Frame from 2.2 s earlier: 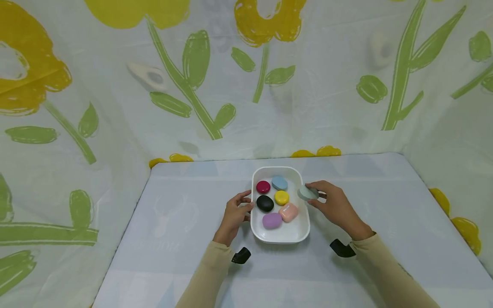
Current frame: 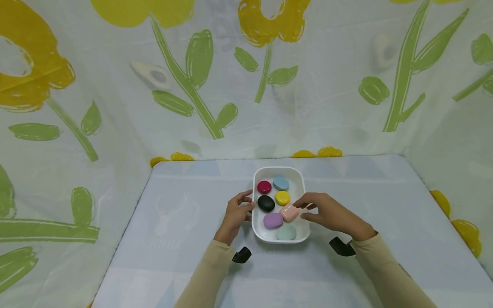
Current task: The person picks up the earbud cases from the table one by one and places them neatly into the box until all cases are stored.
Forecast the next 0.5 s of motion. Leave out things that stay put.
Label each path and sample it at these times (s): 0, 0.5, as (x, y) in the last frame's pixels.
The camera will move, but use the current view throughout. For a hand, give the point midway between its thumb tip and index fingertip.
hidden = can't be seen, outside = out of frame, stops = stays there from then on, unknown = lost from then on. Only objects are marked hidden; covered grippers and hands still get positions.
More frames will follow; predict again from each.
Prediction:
right hand: (297, 214) (312, 210)

